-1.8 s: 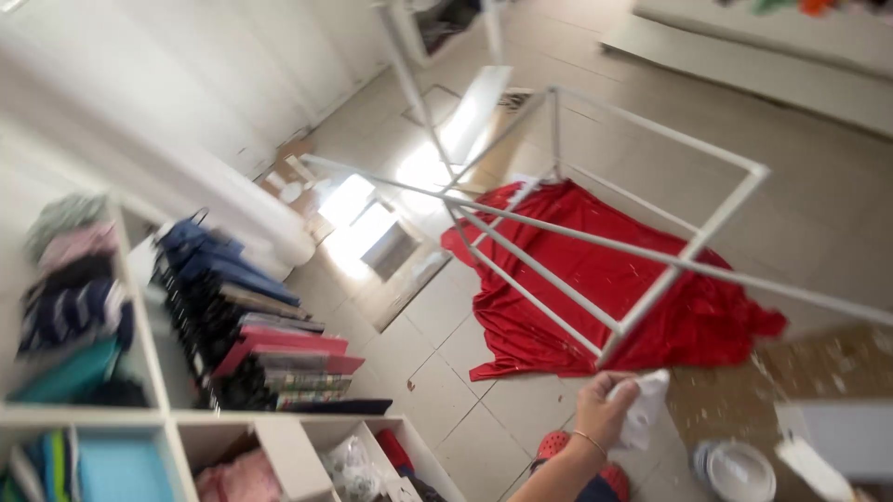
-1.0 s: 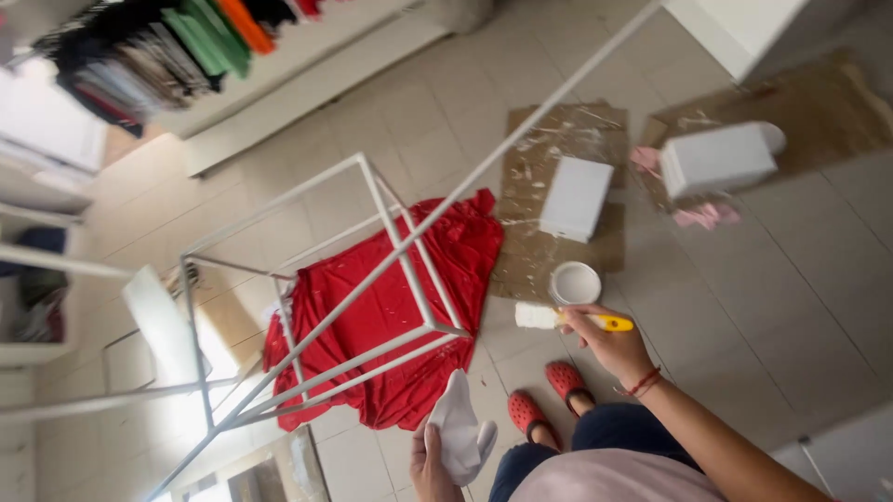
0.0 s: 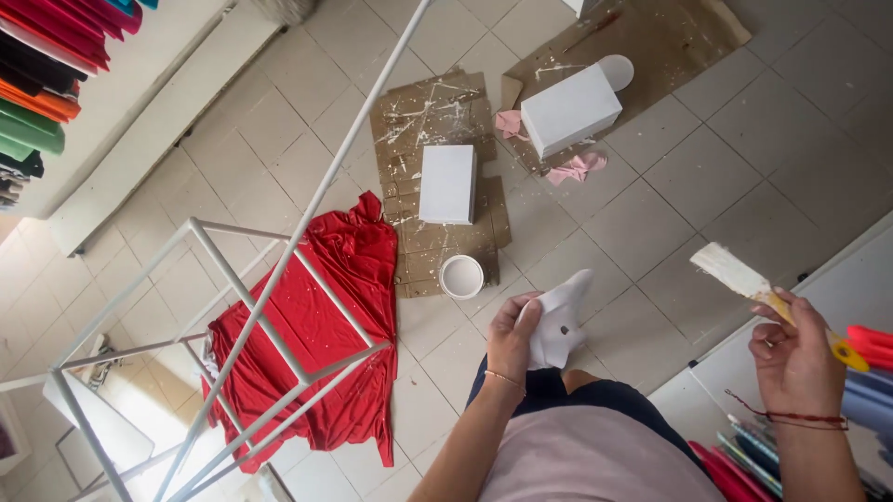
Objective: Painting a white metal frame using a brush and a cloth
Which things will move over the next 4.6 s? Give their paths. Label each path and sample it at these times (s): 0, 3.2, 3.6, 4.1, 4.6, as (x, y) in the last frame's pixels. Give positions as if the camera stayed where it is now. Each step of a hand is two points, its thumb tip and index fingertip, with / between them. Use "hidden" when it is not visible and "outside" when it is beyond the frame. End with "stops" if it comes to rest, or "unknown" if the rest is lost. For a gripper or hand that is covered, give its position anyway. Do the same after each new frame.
paintbrush with yellow handle: (776, 304) hidden outside outside outside
small white cloth: (557, 321) outside outside outside outside
left hand: (535, 303)/(539, 303) outside outside outside outside

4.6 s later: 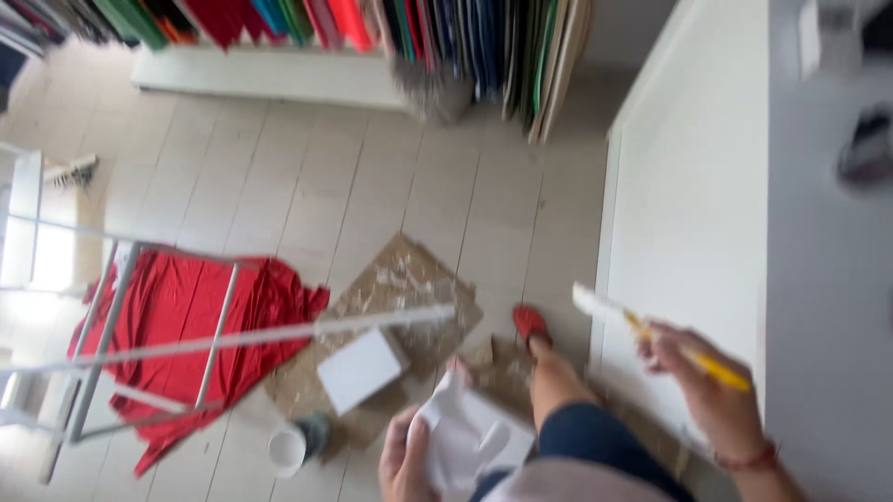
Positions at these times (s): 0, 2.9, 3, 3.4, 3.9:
paintbrush with yellow handle: (656, 335) (109, 29) (34, 8) outside outside
small white cloth: (467, 435) outside outside outside outside
left hand: (423, 413)/(433, 410) outside outside outside outside
right hand: (663, 345)/(654, 323) (129, 23)/(120, 29) outside/(39, 3) outside outside

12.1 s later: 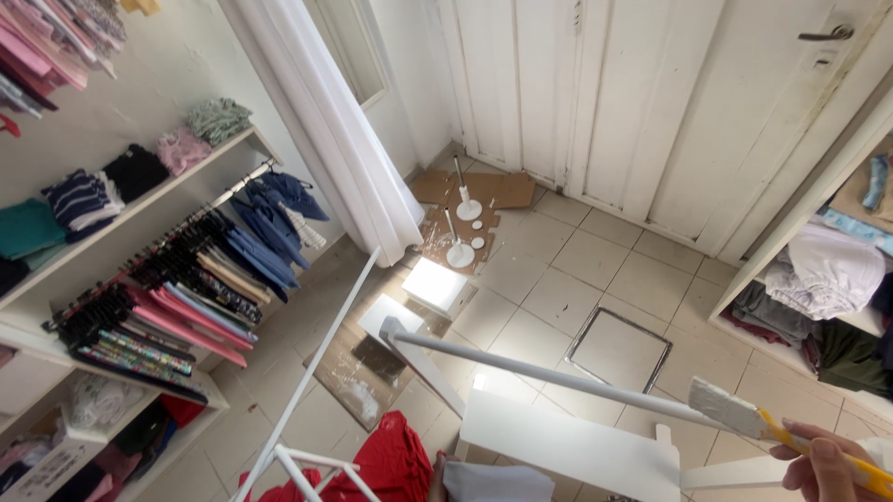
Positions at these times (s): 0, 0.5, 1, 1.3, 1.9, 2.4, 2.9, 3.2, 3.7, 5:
paintbrush with yellow handle: (784, 435) (654, 432) (576, 485) outside outside outside outside outside outside hidden
small white cloth: (498, 484) outside outside outside outside outside hidden hidden hidden hidden
right hand: (819, 431)/(790, 427) (669, 434)/(645, 426) (587, 476)/(563, 467) outside/(622, 501) outside unknown

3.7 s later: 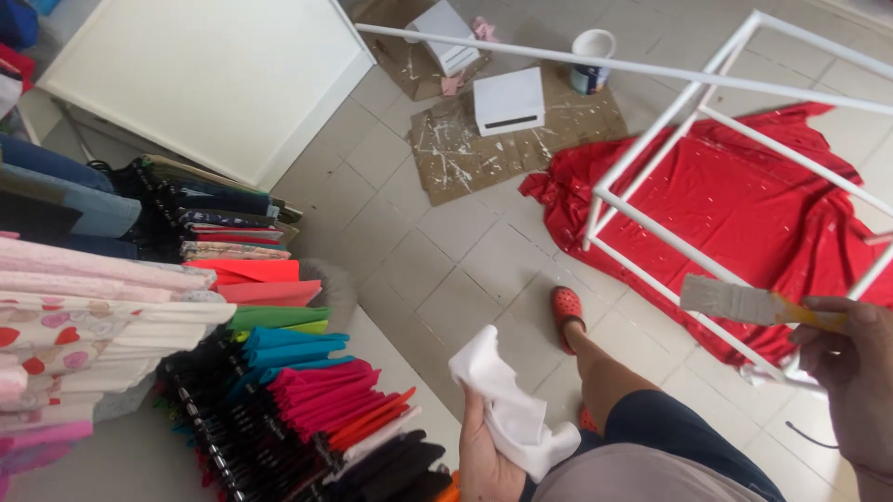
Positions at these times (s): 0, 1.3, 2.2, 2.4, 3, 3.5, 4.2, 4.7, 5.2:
paintbrush with yellow handle: (795, 312) (354, 7) (395, 20) (405, 20) hidden hidden outside outside outside
small white cloth: (511, 404) (270, 114) (291, 102) (282, 104) hidden hidden (337, 99) (404, 59) outside
left hand: (465, 379)/(496, 363) (250, 97)/(274, 92) (274, 79)/(285, 81) (270, 83)/(275, 88) unknown
right hand: (854, 305)/(804, 310) (405, 45)/(398, 58) (445, 44)/(437, 59) (450, 45)/(441, 59) unknown

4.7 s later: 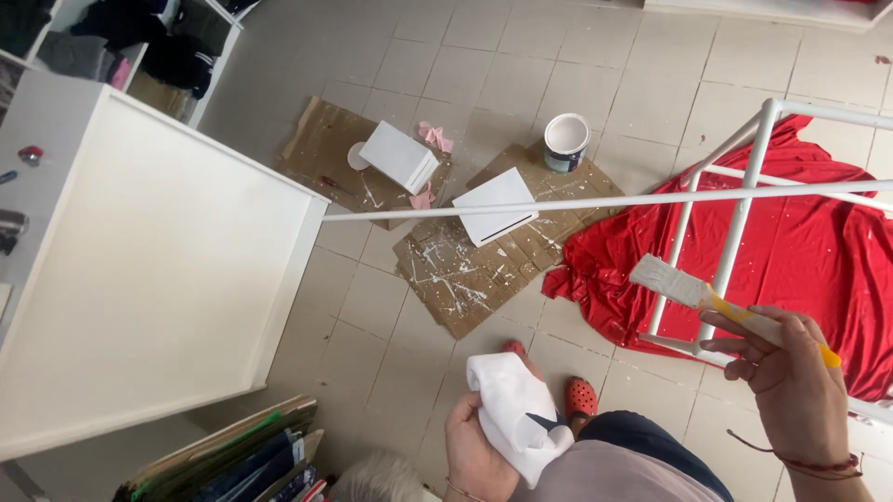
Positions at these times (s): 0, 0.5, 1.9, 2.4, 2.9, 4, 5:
paintbrush with yellow handle: (733, 312) (676, 176) (560, 150) stops
small white cloth: (518, 411) (489, 224) hidden hidden (509, 174) (470, 319) (228, 310)
left hand: (487, 392)/(503, 375) (470, 205)/(483, 201) (465, 238)/(472, 244) unknown
right hand: (791, 321)/(757, 319) (744, 181)/(708, 193) (573, 160)/(575, 157) (580, 155)/(587, 148) (505, 168)/(505, 179) (460, 371)/(454, 315) (258, 340)/(239, 315)

